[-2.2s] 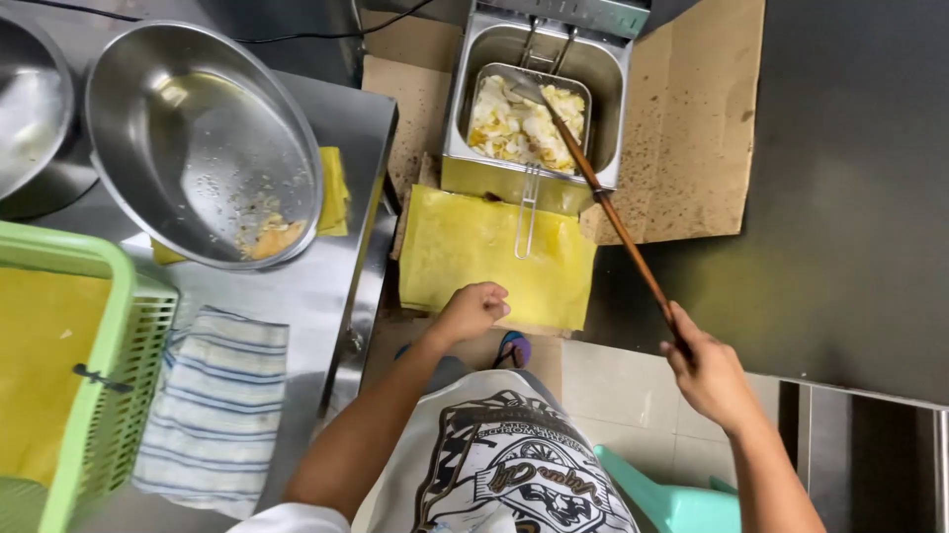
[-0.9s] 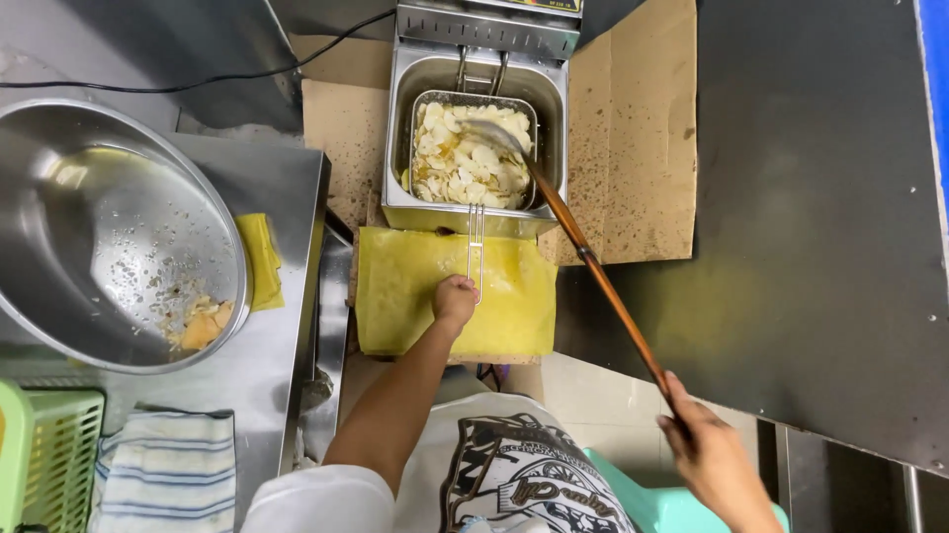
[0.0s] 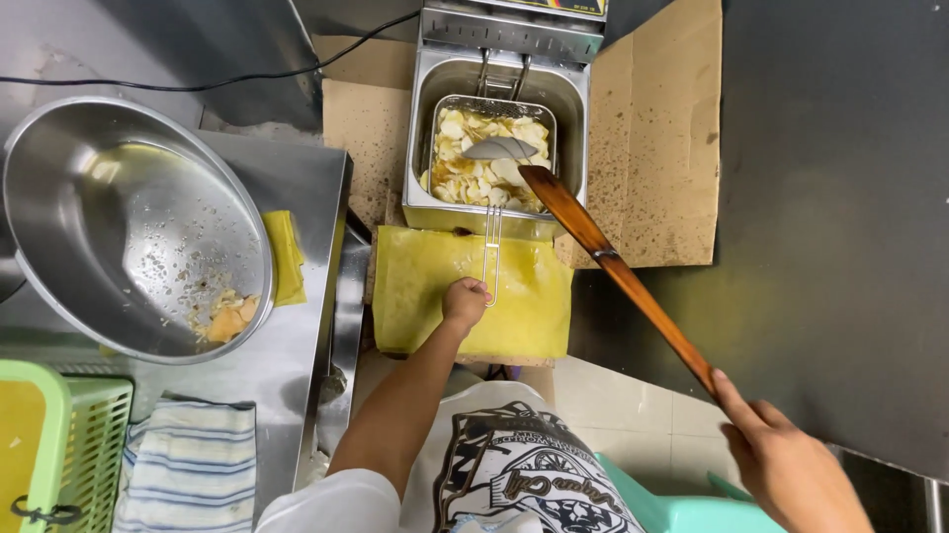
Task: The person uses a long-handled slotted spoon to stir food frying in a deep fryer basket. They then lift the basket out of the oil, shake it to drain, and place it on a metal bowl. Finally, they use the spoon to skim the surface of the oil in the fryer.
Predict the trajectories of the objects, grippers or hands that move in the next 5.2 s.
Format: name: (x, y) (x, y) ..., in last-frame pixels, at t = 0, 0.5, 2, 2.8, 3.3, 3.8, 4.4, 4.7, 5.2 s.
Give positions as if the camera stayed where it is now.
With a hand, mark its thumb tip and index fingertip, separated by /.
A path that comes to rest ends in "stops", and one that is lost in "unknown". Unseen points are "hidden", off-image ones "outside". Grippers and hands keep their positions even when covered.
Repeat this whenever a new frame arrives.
mesh skimmer with long wooden handle: (607, 258) (574, 231) (578, 238) (555, 243) (567, 251) (617, 285) (600, 278) (585, 268) (591, 272)
right hand: (729, 437)/(721, 372) (666, 373)/(660, 323) (634, 394)/(640, 357) (608, 390)/(616, 351) (624, 397)/(629, 356) (718, 482)/(717, 425) (665, 451)/(668, 405) (661, 445)/(660, 400) (657, 449)/(658, 402)

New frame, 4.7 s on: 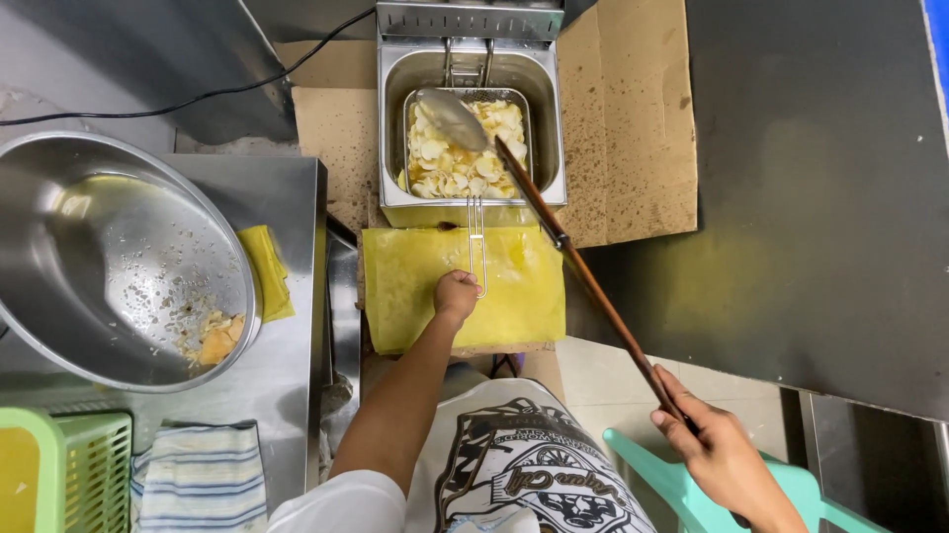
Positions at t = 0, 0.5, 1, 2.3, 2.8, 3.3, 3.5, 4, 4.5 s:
mesh skimmer with long wooden handle: (568, 249) (575, 252) (576, 246) (613, 280) (635, 251) (592, 249) (564, 258) (571, 256) (578, 254)
right hand: (659, 417)/(655, 372) (656, 421)/(654, 375) (651, 404)/(646, 362) (766, 482)/(759, 414) (761, 452)/(757, 387) (691, 423)/(682, 372) (654, 406)/(643, 361) (657, 409)/(653, 366) (658, 418)/(650, 374)

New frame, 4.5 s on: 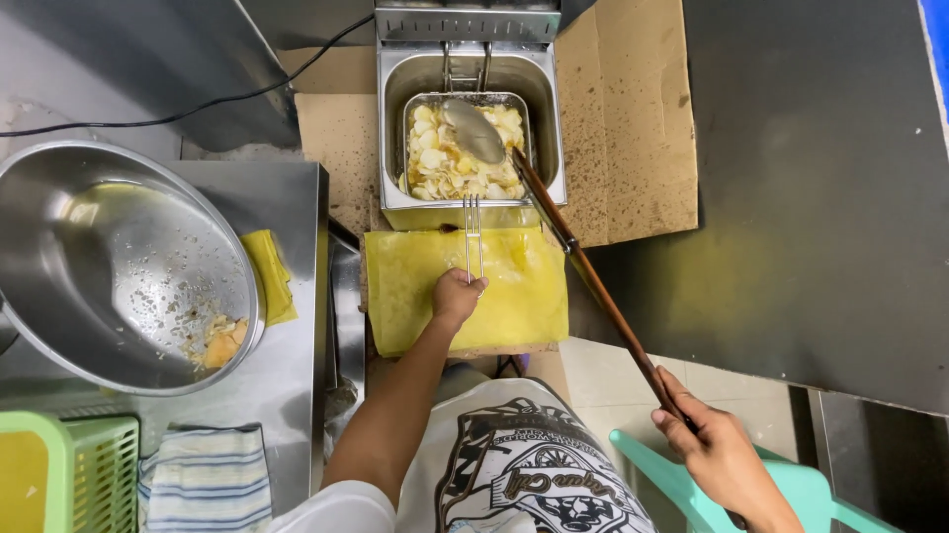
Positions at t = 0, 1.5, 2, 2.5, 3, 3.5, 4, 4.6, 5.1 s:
mesh skimmer with long wooden handle: (577, 253) (584, 247) (564, 268) (545, 262) (570, 264) (595, 254) (580, 261) (596, 248) (607, 250)
left hand: (485, 279)/(472, 285) (378, 410)/(383, 412) (372, 406)/(372, 413) (373, 414)/(372, 422) (374, 470)/(378, 471) (386, 494)/(390, 501) (384, 484)/(387, 483) stops
right hand: (659, 416)/(651, 372) (656, 415)/(654, 368) (620, 437)/(623, 391) (613, 426)/(609, 375) (655, 397)/(646, 352) (688, 395)/(678, 349) (668, 382)/(654, 339) (692, 388)/(672, 340) (696, 389)/(679, 343)

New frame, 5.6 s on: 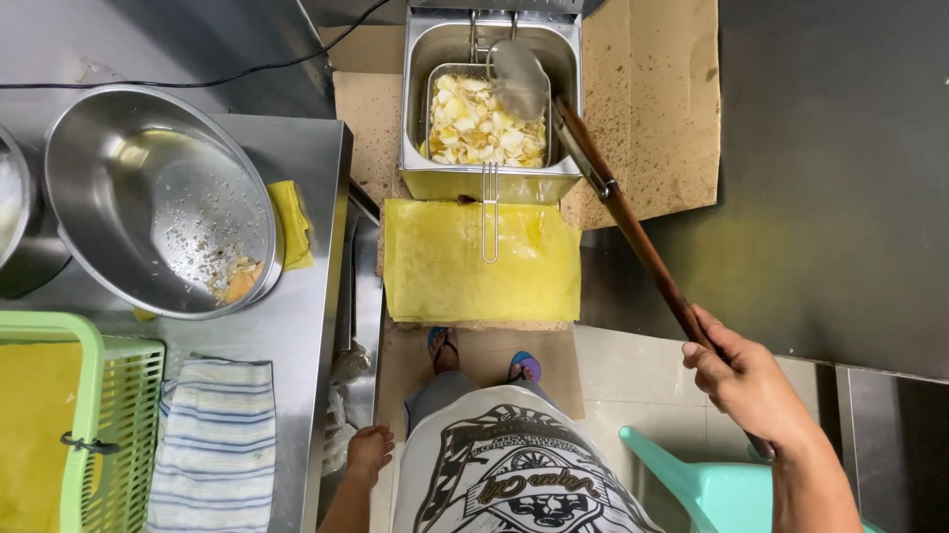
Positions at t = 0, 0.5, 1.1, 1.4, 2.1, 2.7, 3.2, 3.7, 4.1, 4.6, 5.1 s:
mesh skimmer with long wooden handle: (620, 207) (611, 214) (611, 201) (610, 208) (575, 201) (570, 202) (588, 199) (578, 213) (593, 205) (605, 215) (610, 207)
right hand: (689, 348)/(678, 307) (680, 349)/(678, 313) (680, 349)/(680, 310) (680, 349)/(679, 313) (641, 335)/(640, 298) (646, 348)/(642, 310) (660, 348)/(659, 310) (656, 359)/(651, 320) (670, 359)/(670, 321) (665, 365)/(668, 324) (662, 366)/(669, 327)

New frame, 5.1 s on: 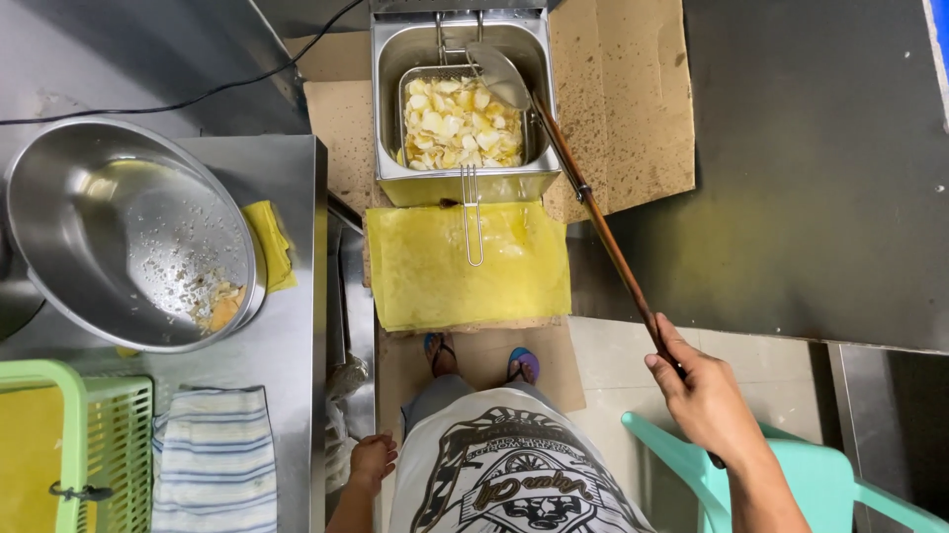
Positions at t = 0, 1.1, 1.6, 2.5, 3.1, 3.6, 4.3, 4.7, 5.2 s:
mesh skimmer with long wooden handle: (590, 204) (539, 200) (548, 206) (577, 206) (560, 209) (554, 217) (539, 202) (546, 207) (529, 208)
left hand: (389, 431)/(391, 434) (383, 385)/(384, 389) (376, 410)/(382, 413) (445, 493)/(452, 499) (397, 470)/(402, 468) (382, 435)/(386, 439) (392, 449)/(397, 452) (392, 448)/(396, 450) (392, 439)/(395, 441)
right hand: (654, 360)/(658, 319) (613, 359)/(619, 313) (633, 346)/(627, 303) (680, 326)/(668, 284) (647, 350)/(644, 310) (628, 363)/(629, 322) (605, 342)/(609, 300) (613, 348)/(615, 309) (612, 344)/(606, 301)

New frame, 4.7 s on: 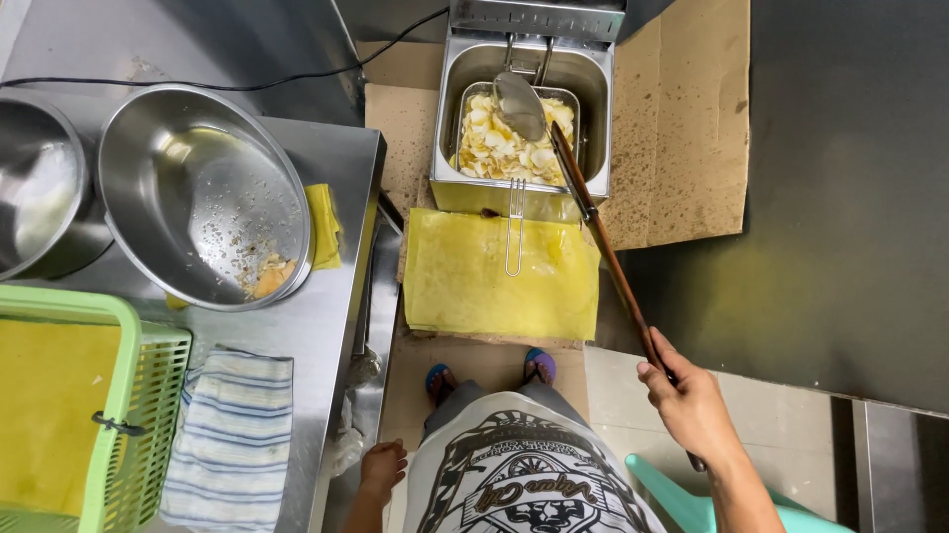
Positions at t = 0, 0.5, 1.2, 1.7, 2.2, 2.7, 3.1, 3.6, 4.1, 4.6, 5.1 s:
mesh skimmer with long wooden handle: (595, 222) (577, 221) (590, 216) (621, 225) (609, 224) (599, 225) (590, 231) (577, 233) (592, 244) (591, 245) (574, 230)
right hand: (644, 367)/(649, 331) (642, 364)/(641, 322) (650, 361)/(652, 318) (684, 385)/(688, 343) (680, 384)/(683, 345) (644, 371)/(653, 336) (621, 364)/(627, 330) (599, 364)/(606, 330) (634, 370)/(631, 340) (644, 380)/(635, 349) (669, 322)/(648, 303)

